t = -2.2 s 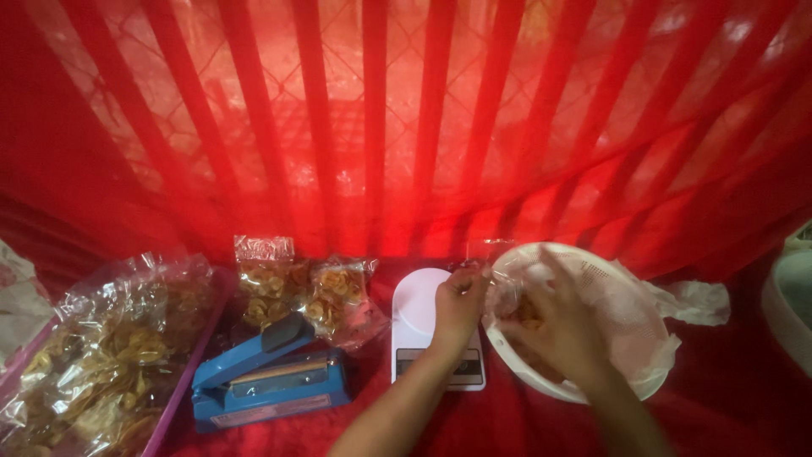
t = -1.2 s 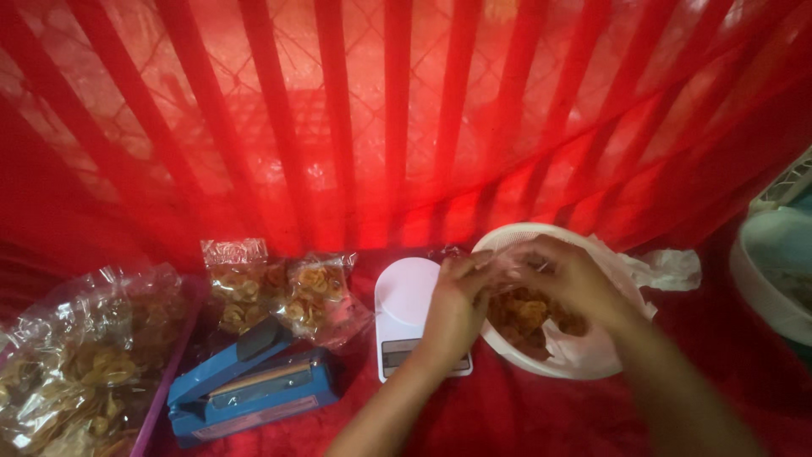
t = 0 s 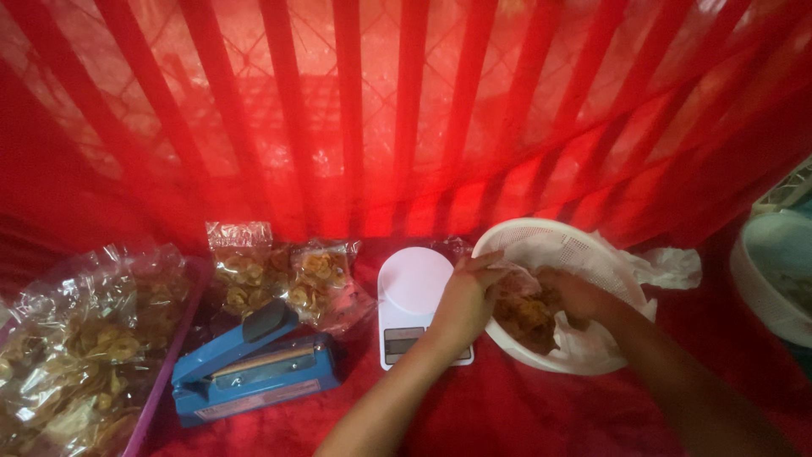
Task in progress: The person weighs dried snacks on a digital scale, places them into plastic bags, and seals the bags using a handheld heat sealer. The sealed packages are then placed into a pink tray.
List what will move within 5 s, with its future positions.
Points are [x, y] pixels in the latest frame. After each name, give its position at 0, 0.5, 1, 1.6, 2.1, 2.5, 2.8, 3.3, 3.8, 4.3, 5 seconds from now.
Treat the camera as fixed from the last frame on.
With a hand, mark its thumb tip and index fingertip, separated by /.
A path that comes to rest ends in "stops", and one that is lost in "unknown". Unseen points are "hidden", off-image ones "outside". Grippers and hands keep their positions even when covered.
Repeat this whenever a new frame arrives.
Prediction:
clear plastic snack bag: [511, 281] [511, 272] [514, 266] [515, 269] [506, 272] [507, 264] [511, 265] [518, 275] [511, 275] stops
left hand: [493, 288]/[514, 269] [490, 285]/[506, 268] [503, 269]/[510, 253] [524, 281]/[517, 264] [515, 282]/[499, 252] [507, 276]/[494, 248] [515, 280]/[510, 255] [522, 289]/[514, 261] [517, 286]/[510, 255] [516, 285]/[507, 251] [503, 281]/[513, 254]
right hand: [539, 280]/[534, 283] [551, 301]/[541, 279] [535, 260]/[528, 245] [528, 276]/[519, 267] [510, 274]/[503, 264] [523, 288]/[521, 270] [526, 314]/[514, 300] [542, 275]/[528, 260] [516, 281]/[512, 269] [517, 275]/[511, 267] [519, 276]/[507, 263]

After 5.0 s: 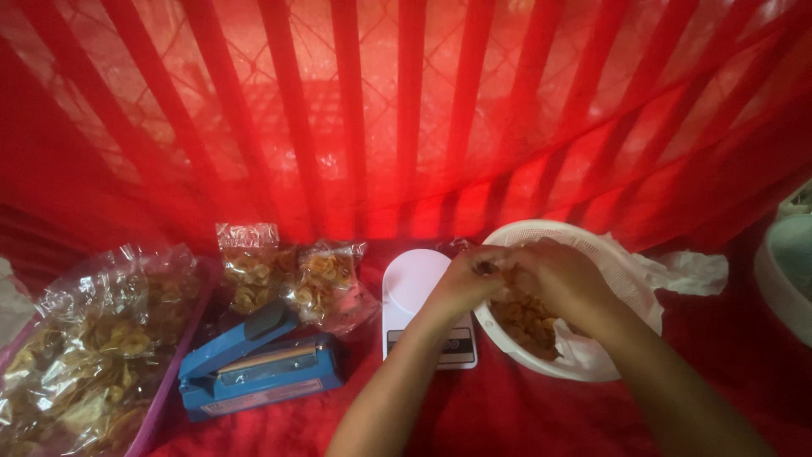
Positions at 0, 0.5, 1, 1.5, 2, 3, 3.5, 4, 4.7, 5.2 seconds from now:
clear plastic snack bag: [510, 274] [512, 275] [508, 275] [506, 274] [511, 273] [510, 262] [514, 265] [503, 258] [500, 270] [507, 274]
left hand: [507, 282]/[518, 256] [498, 272]/[505, 260] [491, 270]/[504, 251] [498, 270]/[504, 249] [501, 266]/[506, 248] [493, 260]/[504, 238] [497, 265]/[509, 247] [483, 255]/[493, 232] [481, 261]/[490, 241] [502, 265]/[507, 249]
right hand: [523, 277]/[512, 264] [538, 281]/[506, 266] [529, 292]/[508, 284] [527, 288]/[510, 277] [528, 276]/[521, 267] [535, 323]/[530, 312] [544, 253]/[542, 245] [528, 267]/[527, 260] [521, 309]/[515, 308] [518, 253]/[508, 234]

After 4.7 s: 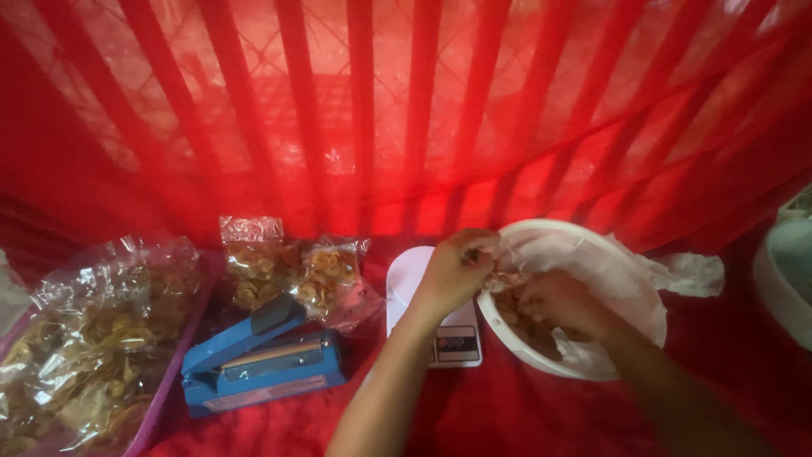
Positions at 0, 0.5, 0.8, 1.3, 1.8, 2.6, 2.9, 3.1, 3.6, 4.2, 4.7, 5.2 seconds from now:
left hand: [487, 259]/[496, 240] [509, 264]/[514, 248] [497, 259]/[498, 235] [489, 255]/[494, 235] [496, 261]/[499, 236] [484, 254]/[496, 247] [491, 260]/[504, 245] [493, 258]/[500, 239] stops
right hand: [525, 308]/[519, 307] [526, 252]/[515, 233] [534, 216]/[533, 209] [519, 314]/[516, 312] [556, 248]/[551, 245] [549, 332]/[551, 322] [546, 312]/[548, 309] [556, 262]/[555, 260] [531, 252]/[528, 250] [542, 301]/[543, 300] [526, 247]/[517, 237] [526, 311]/[528, 309]

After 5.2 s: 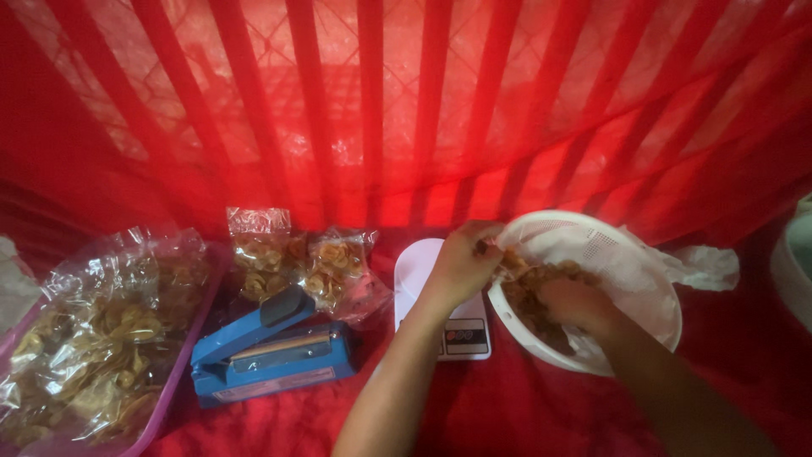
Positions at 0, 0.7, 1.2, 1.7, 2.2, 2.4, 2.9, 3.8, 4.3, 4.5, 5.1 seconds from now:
right hand: [532, 302]/[534, 301] [521, 241]/[512, 226] [530, 305]/[528, 296] [556, 260]/[557, 254] [526, 230]/[521, 220] [533, 263]/[530, 263] [514, 273]/[512, 269] [525, 295]/[522, 292] [532, 294]/[527, 291] [550, 238]/[545, 232] [541, 265]/[514, 254]

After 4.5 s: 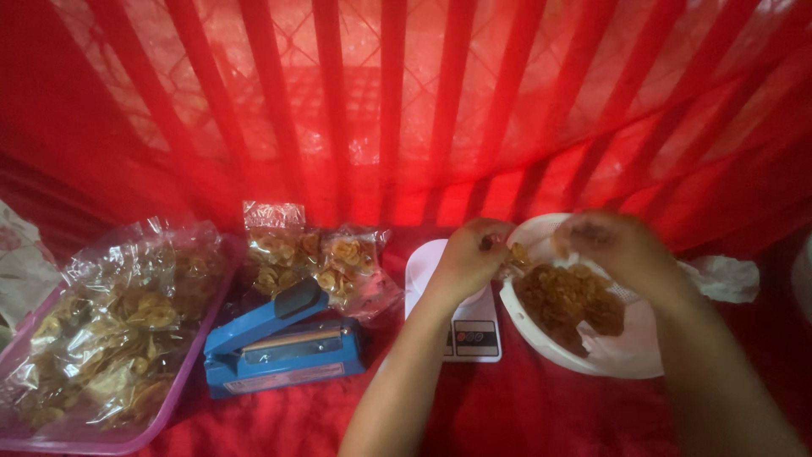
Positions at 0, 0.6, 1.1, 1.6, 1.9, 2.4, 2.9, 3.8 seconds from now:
clear plastic snack bag: [516, 256] [512, 259] [510, 247] [510, 266] [516, 261] [508, 275] [488, 273] [482, 267]
left hand: [506, 248]/[519, 236] [503, 243]/[513, 236] [485, 235]/[491, 233] [507, 257]/[503, 250] [514, 263]/[505, 252] [496, 257]/[488, 250] [480, 257]/[475, 249] [476, 261]/[471, 250]
right hand: [564, 244]/[559, 237] [554, 270]/[527, 258] [547, 246]/[544, 243] [537, 268]/[536, 249] [544, 266]/[546, 257] [529, 273]/[533, 252] [520, 274]/[517, 260] [509, 273]/[501, 255]

